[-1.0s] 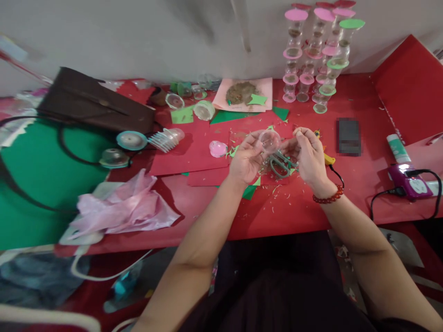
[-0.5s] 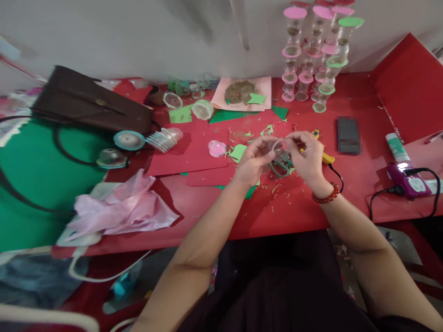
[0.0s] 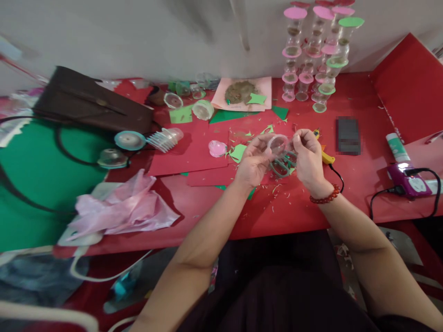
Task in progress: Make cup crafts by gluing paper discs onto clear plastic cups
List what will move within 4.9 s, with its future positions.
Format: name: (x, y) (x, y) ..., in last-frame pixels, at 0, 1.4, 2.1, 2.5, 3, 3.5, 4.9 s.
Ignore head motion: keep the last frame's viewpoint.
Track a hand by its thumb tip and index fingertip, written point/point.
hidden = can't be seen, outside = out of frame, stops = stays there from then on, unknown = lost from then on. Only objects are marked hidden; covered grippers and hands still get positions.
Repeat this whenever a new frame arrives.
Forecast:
clear plastic cup: (278, 146) (276, 147) (275, 147) (283, 142) (283, 147) (271, 156) hidden
clear cup with pink paper disc: (217, 148) (217, 148) (217, 148) (216, 148) (233, 138) (251, 145) (260, 151)
left hand: (274, 149)/(273, 139) (272, 148)/(270, 139) (272, 137)/(273, 147) (223, 145)/(210, 135) (243, 141)/(228, 133) (264, 156)/(255, 137) (279, 158)/(270, 144)
right hand: (294, 132)/(296, 140) (285, 143)/(280, 143) (268, 158)/(270, 137) (282, 142)/(284, 128) (290, 134)/(280, 139) (269, 164)/(268, 158) (275, 152)/(275, 154)

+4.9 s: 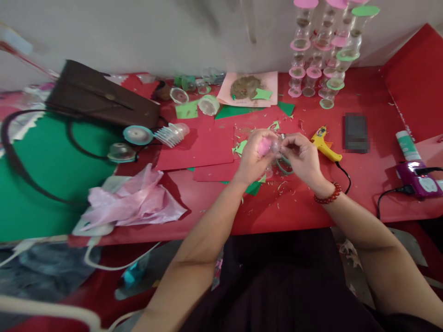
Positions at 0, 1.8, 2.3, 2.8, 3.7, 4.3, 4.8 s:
clear cup with pink paper disc: (267, 147) (279, 143) (282, 146) (288, 142) (287, 146) stops
left hand: (287, 155)/(276, 140) (277, 148)/(275, 133) (279, 150)/(283, 141) (281, 149)/(289, 134) (282, 145)/(281, 152) (272, 137)/(275, 138) (281, 145)/(283, 146)
right hand: (281, 148)/(282, 150) (277, 145)/(273, 130) (285, 139)/(278, 136) (292, 133)/(286, 132) (290, 132)/(287, 136) (294, 129)/(288, 136) (288, 133)/(287, 137)

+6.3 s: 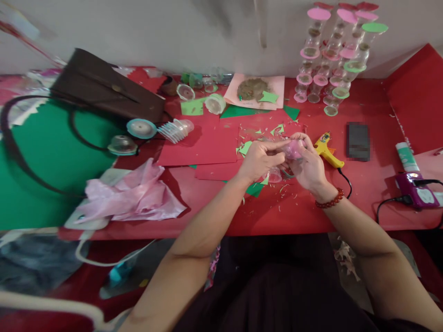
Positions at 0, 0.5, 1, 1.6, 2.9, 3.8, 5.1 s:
clear cup with pink paper disc: (293, 149) (294, 150) (283, 143) (249, 120) (286, 136) (281, 143) (279, 143)
left hand: (285, 157)/(294, 144) (282, 155)/(294, 145) (289, 148)/(285, 137) (243, 115)/(251, 109) (282, 146)/(277, 137) (275, 144)/(271, 144) (291, 151)/(283, 134)
right hand: (296, 139)/(294, 141) (296, 137)/(294, 140) (298, 134)/(280, 144) (288, 146)/(284, 145) (291, 143)/(293, 147) (290, 142)/(289, 139) (289, 146)/(289, 153)

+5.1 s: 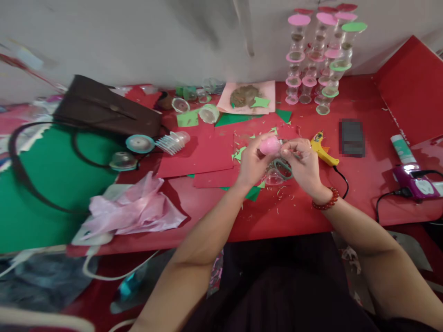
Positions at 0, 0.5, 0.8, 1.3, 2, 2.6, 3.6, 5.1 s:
clear cup with pink paper disc: (271, 146) (271, 147) (272, 149) (270, 146) (271, 149) (269, 146) (269, 147) (261, 141)
left hand: (283, 153)/(275, 136) (284, 155)/(277, 138) (286, 156)/(280, 140) (284, 155)/(275, 137) (284, 154)/(276, 139) (282, 154)/(272, 137) (284, 154)/(274, 138) (275, 147)/(264, 132)
right hand: (281, 148)/(281, 155) (279, 149)/(280, 143) (278, 149)/(278, 145) (281, 148)/(280, 145) (274, 153)/(276, 147) (285, 150)/(281, 148) (284, 149)/(281, 155) (286, 144)/(283, 151)

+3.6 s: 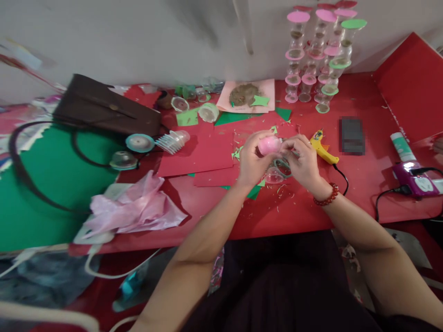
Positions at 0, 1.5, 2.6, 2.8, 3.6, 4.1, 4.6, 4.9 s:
clear cup with pink paper disc: (269, 146) (261, 140) (201, 125) (189, 122) (252, 137) (255, 136) stops
yellow hot glue gun: (321, 148) (321, 148) (328, 138) (324, 138) (298, 136) (292, 143) stops
left hand: (283, 152)/(273, 136) (275, 146)/(263, 131) unknown
right hand: (284, 147)/(281, 154) (286, 143)/(283, 149) (331, 149)/(332, 136) unknown

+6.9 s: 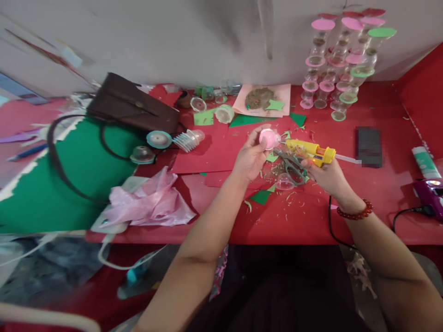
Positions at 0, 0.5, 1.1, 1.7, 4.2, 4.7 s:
clear plastic cup: (285, 183) (285, 183) (285, 183) (285, 183) (297, 149) (293, 152)
clear cup with pink paper disc: (269, 139) (272, 140) (271, 140) (264, 137) (278, 148) hidden
yellow hot glue gun: (311, 150) (314, 149) (310, 152) (318, 146) (326, 154) (326, 154)
left hand: (270, 138)/(267, 128) (272, 139)/(269, 130) (271, 140)/(268, 129) (260, 132)/(260, 126) (274, 139)/(276, 134) unknown
right hand: (296, 159)/(295, 155) (298, 155)/(298, 155) (295, 162)/(294, 155) (305, 154)/(303, 149) (296, 145)/(292, 125) (290, 155)/(287, 135)

